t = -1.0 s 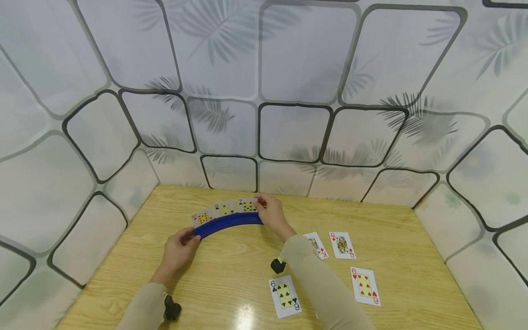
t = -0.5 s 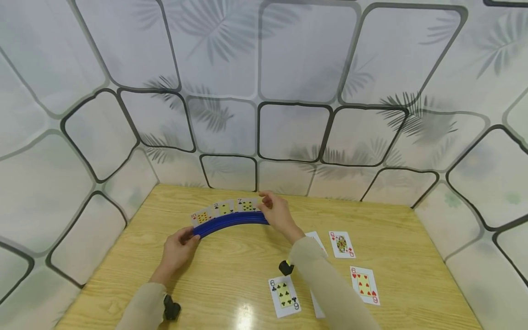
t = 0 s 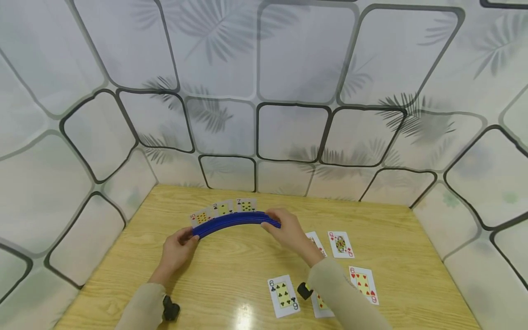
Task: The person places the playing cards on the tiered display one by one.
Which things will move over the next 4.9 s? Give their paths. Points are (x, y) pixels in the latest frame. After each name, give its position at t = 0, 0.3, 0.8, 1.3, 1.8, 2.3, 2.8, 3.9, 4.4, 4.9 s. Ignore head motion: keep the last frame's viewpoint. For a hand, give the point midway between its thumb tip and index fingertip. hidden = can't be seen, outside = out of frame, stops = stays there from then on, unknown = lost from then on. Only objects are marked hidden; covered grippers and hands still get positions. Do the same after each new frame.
eight of clubs playing card: (283, 296) (283, 296) (283, 296) (283, 296) (283, 296) (282, 293) (281, 291) (281, 290) (281, 288) (280, 273)
right hand: (263, 218) (266, 235) (268, 261) (274, 278) (279, 286) (280, 287) (280, 286) (281, 285) (280, 283) (283, 257)

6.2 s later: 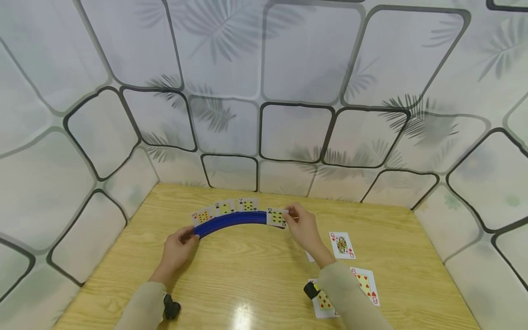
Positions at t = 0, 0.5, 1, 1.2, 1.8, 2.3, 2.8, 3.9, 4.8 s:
eight of clubs playing card: (277, 218) (276, 209) (275, 206) stops
right hand: (283, 212) (281, 204) (280, 202) (279, 202) (277, 202) (277, 203) (276, 203) (276, 205) (302, 220)

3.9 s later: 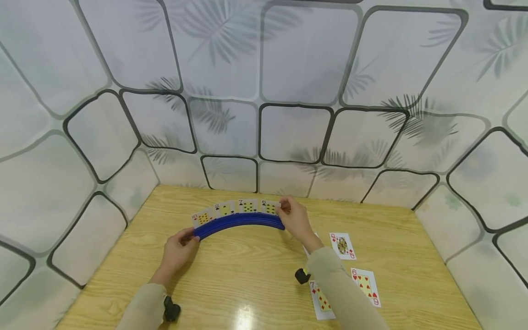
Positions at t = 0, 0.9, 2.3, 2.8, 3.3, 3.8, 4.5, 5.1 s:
king of diamonds playing card: (308, 249) (308, 249) (310, 246) (310, 246) (309, 246) (309, 241) (290, 232) (274, 231)
right hand: (276, 206) (302, 221) (312, 240) (312, 239) (311, 241) (311, 231) (296, 223) (275, 221)

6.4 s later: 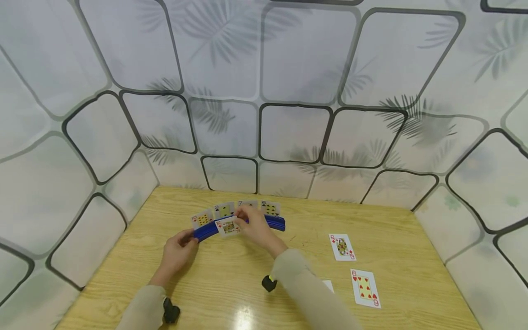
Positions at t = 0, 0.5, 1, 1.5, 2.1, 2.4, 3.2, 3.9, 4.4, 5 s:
king of diamonds playing card: (229, 226) (220, 226) (213, 226) (208, 225) stops
right hand: (233, 219) (225, 218) (219, 216) (213, 218) (208, 221) (208, 222) (210, 221) (221, 220) (250, 230) (289, 248)

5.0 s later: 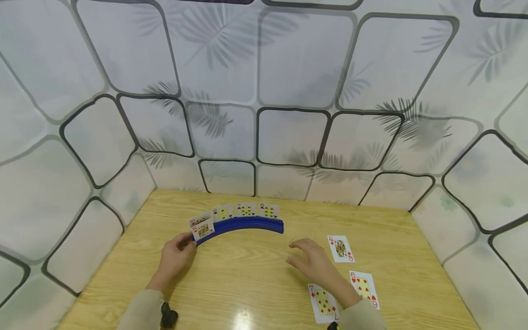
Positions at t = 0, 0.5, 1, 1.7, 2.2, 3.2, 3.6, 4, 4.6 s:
seven of diamonds playing card: (323, 303) (323, 303) (323, 301) (321, 295) (320, 294) (313, 279) (293, 265) (279, 251) (260, 240)
right hand: (288, 251) (313, 275) (321, 292) (321, 292) (322, 293) (307, 265) (289, 254) (278, 240) (261, 230)

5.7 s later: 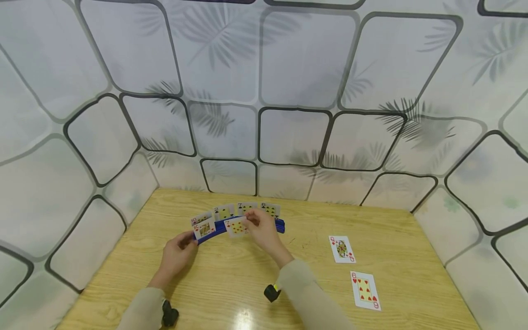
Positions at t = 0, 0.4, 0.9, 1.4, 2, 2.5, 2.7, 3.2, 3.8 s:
seven of diamonds playing card: (237, 226) (233, 225) (229, 223) (227, 221) stops
right hand: (242, 219) (238, 218) (235, 217) (232, 215) (232, 216) (232, 216) (232, 216) (233, 213) (259, 214)

